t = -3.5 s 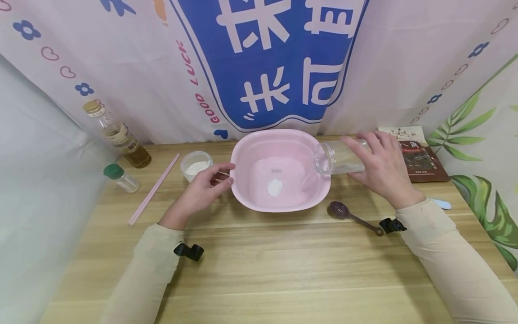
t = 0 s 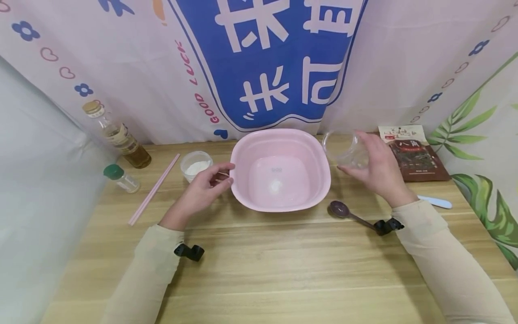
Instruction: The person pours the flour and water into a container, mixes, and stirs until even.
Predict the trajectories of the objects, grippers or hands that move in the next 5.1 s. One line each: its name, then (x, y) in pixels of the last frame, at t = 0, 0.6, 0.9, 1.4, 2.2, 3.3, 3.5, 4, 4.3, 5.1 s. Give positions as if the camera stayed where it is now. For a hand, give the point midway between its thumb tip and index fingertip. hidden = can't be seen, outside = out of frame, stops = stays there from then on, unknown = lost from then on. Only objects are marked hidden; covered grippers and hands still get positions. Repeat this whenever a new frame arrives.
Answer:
clear plastic carafe: (350, 151) (366, 144) (367, 143) stops
brown measuring spoon: (352, 216) (352, 216) (352, 216) (352, 216) (352, 216) (352, 216) (353, 215) (352, 213) (354, 210) (362, 171)
right hand: (341, 150) (354, 145) (358, 137) (362, 136) (371, 150) (358, 222) (358, 225) (359, 223) (363, 216) (373, 184)

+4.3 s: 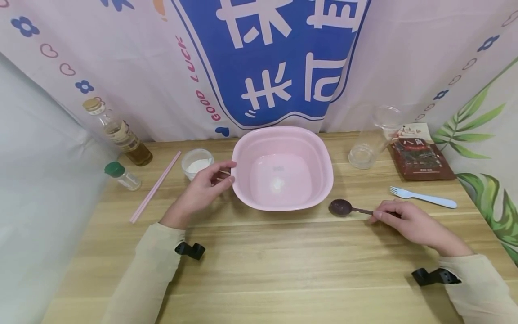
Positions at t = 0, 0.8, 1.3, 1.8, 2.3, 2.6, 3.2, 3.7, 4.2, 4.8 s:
brown measuring spoon: (357, 210) (366, 170) (324, 171) (306, 177) (296, 184) (291, 175) (299, 174) (288, 175) (298, 164) (287, 176)
right hand: (366, 216) (376, 183) (333, 173) (306, 174) (297, 182) (293, 175) (301, 171) (290, 173) (299, 164) (291, 176)

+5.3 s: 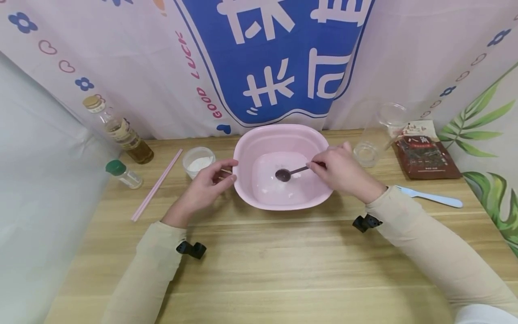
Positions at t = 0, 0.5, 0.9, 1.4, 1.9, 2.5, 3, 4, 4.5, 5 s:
brown measuring spoon: (299, 170) (293, 174) (299, 170) (300, 173) (290, 181) (303, 165) (293, 179) (292, 179) (304, 163) (301, 170)
right hand: (302, 167) (297, 173) (302, 168) (302, 173) (293, 179) (303, 166) (296, 182) (296, 176) (306, 162) (303, 167)

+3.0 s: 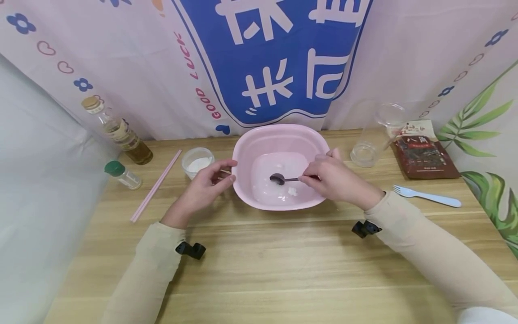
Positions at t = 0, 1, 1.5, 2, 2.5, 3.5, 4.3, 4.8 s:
brown measuring spoon: (292, 179) (291, 179) (303, 163) (300, 170) (290, 184) (305, 167) (282, 177) (300, 161)
right hand: (295, 183) (295, 176) (305, 162) (302, 167) (294, 178) (308, 164) (286, 175) (302, 162)

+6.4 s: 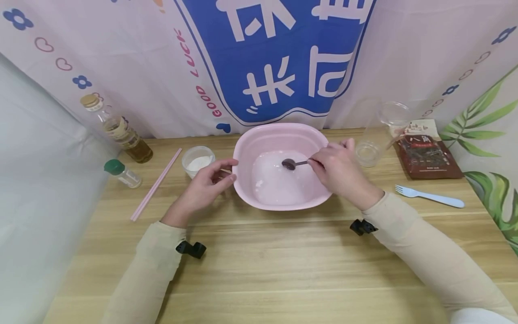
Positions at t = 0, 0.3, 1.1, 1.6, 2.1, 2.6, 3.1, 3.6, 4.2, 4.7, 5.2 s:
brown measuring spoon: (303, 162) (305, 164) (291, 171) (304, 160) (284, 181) (302, 171) (307, 156) (295, 167) (292, 185) (305, 162) (319, 157)
right hand: (302, 162) (306, 162) (294, 172) (303, 163) (291, 182) (307, 173) (309, 159) (299, 170) (300, 182) (309, 162) (318, 153)

